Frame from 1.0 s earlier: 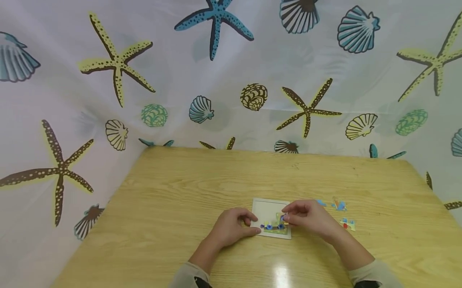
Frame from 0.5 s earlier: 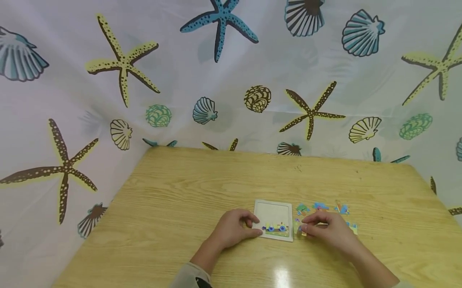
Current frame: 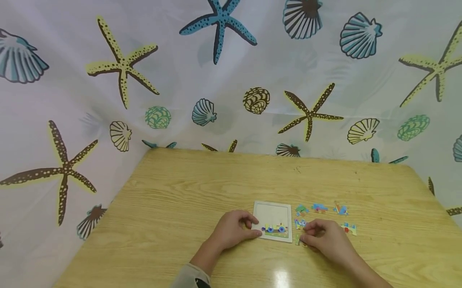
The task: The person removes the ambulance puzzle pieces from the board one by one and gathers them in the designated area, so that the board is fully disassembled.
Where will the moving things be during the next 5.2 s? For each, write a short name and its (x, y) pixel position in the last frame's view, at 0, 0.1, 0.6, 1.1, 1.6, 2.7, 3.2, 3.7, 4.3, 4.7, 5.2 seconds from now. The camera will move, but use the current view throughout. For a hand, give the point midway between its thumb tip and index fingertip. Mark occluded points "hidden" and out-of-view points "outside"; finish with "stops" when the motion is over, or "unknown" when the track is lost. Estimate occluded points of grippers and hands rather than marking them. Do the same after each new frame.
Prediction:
puzzle piece with blue wheel and yellow tab: (270, 230) (270, 230) (270, 230) (269, 230) (269, 230) (276, 228) (299, 231) (318, 231) (321, 242) stops
right hand: (282, 225) (280, 223) (260, 219) (256, 218) (256, 219) (264, 218) (286, 220) (303, 221) (304, 229) (291, 221) (267, 215)

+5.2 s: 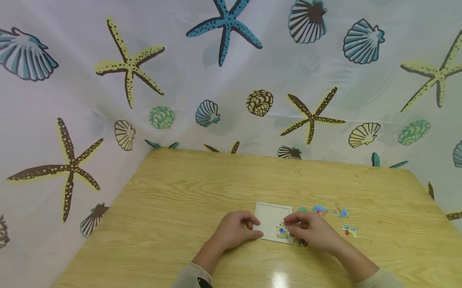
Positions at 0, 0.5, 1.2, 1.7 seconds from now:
corner puzzle piece with blue wheel and green edge: (282, 231) (283, 231) (292, 232) (317, 236)
right hand: (268, 216) (266, 218) (276, 215) (298, 219)

